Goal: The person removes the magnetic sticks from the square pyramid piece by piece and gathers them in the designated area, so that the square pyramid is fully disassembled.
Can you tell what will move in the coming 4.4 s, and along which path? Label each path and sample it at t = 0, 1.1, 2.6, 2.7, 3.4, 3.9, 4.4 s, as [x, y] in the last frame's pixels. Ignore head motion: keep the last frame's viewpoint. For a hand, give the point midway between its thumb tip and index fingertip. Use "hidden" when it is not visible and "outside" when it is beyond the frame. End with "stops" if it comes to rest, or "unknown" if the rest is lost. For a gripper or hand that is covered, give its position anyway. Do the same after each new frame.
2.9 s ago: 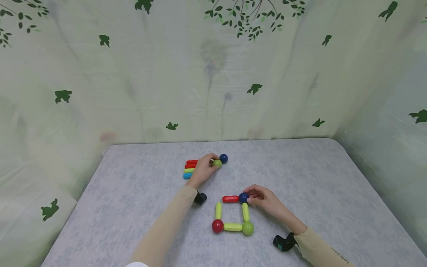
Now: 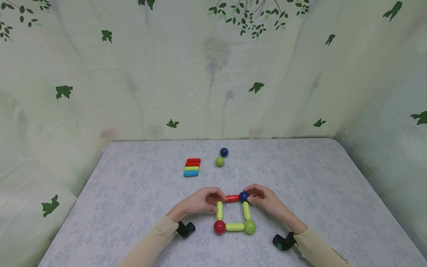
yellow-green magnetic stick: [220, 211] [218, 210] [191, 179] stops
left hand: [217, 205] [215, 214] [187, 180] [187, 179] [188, 177] [214, 192] [228, 199]

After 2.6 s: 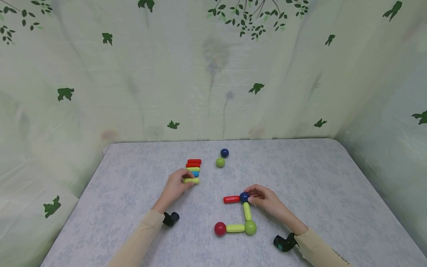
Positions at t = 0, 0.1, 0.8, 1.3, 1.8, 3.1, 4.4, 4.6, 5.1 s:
red magnetic stick: [232, 200] [232, 200] [232, 200] [232, 200] [232, 200] [192, 185] stops
left hand: [188, 180] [187, 180] [189, 178] [214, 193] [228, 200] [188, 186] [190, 184] [200, 197] [220, 230]

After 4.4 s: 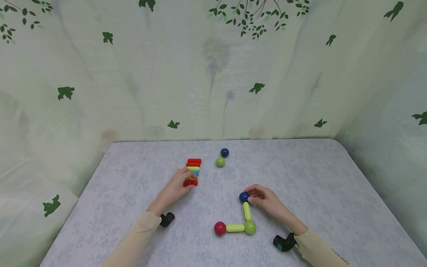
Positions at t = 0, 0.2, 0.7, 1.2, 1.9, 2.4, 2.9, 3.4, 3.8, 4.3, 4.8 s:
red magnetic ball: [220, 228] [220, 228] [220, 228] [220, 228] [216, 192] [211, 161] [214, 154] [217, 156] stops
left hand: [190, 184] [200, 197] [219, 230] [220, 231] [215, 193] [209, 162] [212, 154] [214, 155] [211, 154] [211, 171] [227, 211]

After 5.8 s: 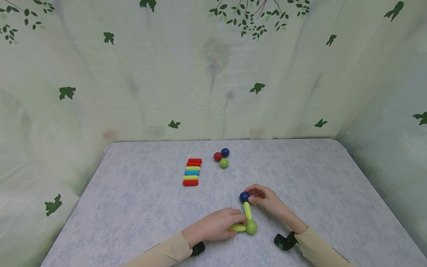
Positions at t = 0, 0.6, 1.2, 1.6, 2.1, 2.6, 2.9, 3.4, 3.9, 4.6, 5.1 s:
yellow-green magnetic stick: [237, 228] [234, 228] [213, 207] [195, 193] [190, 189] stops
green magnetic ball: [252, 227] [252, 227] [252, 227] [252, 227] [252, 227] [249, 227] [241, 227] [228, 213] [226, 206] [224, 200] [222, 187]
yellow-green magnetic stick: [248, 211] [248, 211] [248, 211] [248, 211] [248, 211] [247, 211] [244, 211] [239, 204] stops
left hand: [236, 229] [233, 229] [211, 208] [192, 195] [187, 190] [190, 189] [199, 194] [218, 209] [223, 207] [221, 203] [219, 189]

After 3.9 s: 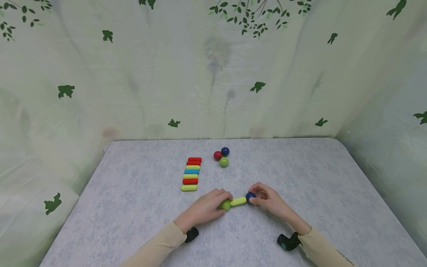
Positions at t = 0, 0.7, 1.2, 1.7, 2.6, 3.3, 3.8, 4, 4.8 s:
green magnetic ball: [225, 205] [224, 200] [221, 187] [228, 172] [230, 158] stops
left hand: [223, 206] [221, 202] [219, 188] [225, 173] [227, 158] [225, 159] [229, 192] [231, 202] [231, 204]

